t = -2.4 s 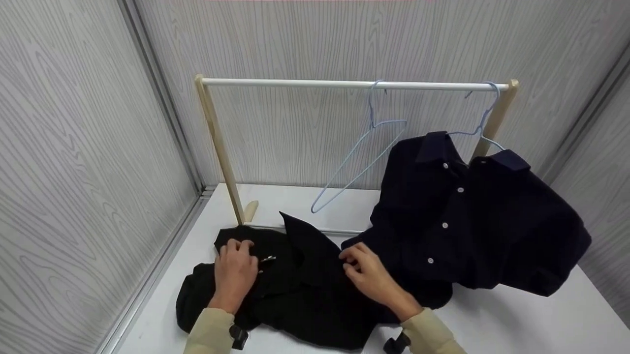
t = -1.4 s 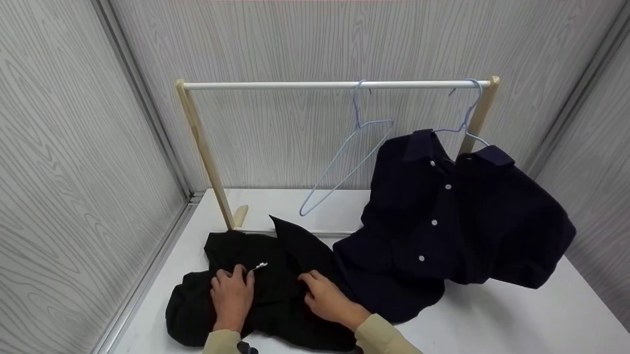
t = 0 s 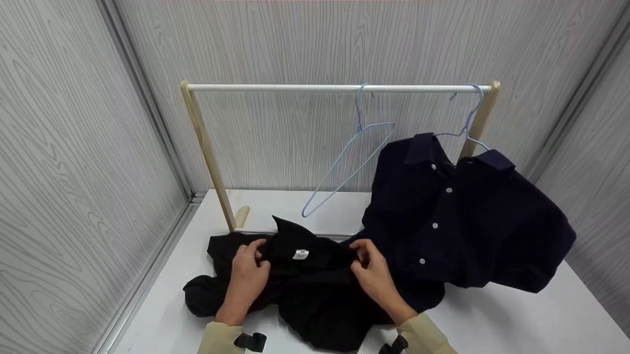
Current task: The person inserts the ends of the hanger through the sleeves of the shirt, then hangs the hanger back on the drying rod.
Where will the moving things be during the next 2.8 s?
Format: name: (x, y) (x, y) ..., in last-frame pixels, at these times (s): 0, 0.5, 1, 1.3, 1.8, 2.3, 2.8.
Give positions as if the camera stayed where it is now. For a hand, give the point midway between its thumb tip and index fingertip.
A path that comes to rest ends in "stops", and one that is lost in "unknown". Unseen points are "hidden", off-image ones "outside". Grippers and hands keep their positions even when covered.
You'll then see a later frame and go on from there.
left hand: (260, 246) (272, 259) (272, 263) stops
right hand: (348, 251) (353, 269) (354, 248) (352, 222) (344, 174) (340, 150) unknown

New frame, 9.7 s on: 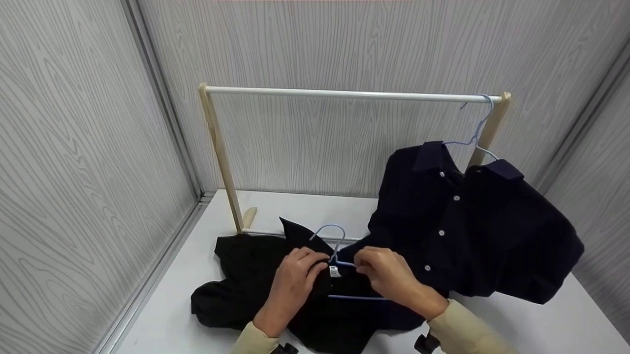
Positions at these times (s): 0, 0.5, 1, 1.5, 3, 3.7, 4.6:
light blue wire hanger: (336, 273) (333, 271) (316, 264) (312, 264) (299, 257) (292, 254) (293, 255)
left hand: (324, 255) (322, 253) (307, 244) (306, 244) (303, 236) (291, 226) (292, 235)
right hand: (353, 262) (356, 263) (381, 265) (363, 281) (374, 274) (380, 267) (390, 252)

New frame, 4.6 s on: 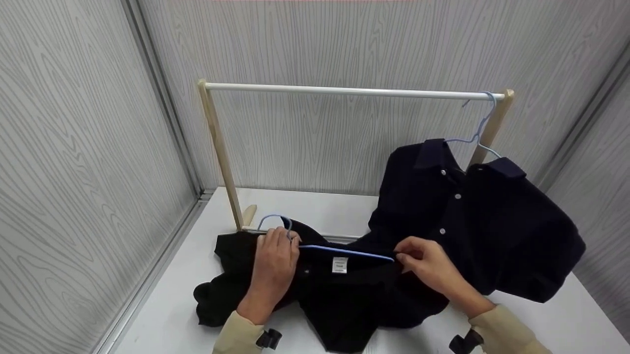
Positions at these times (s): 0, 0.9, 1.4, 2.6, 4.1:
black button-up shirt: (311, 287) (312, 287) (315, 285) (318, 274) hidden
light blue wire hanger: (293, 254) (324, 260) (336, 254) (350, 237) hidden
left hand: (293, 233) (327, 241) (334, 234) (307, 230) unknown
right hand: (391, 251) (373, 235) (349, 240) (363, 228) unknown

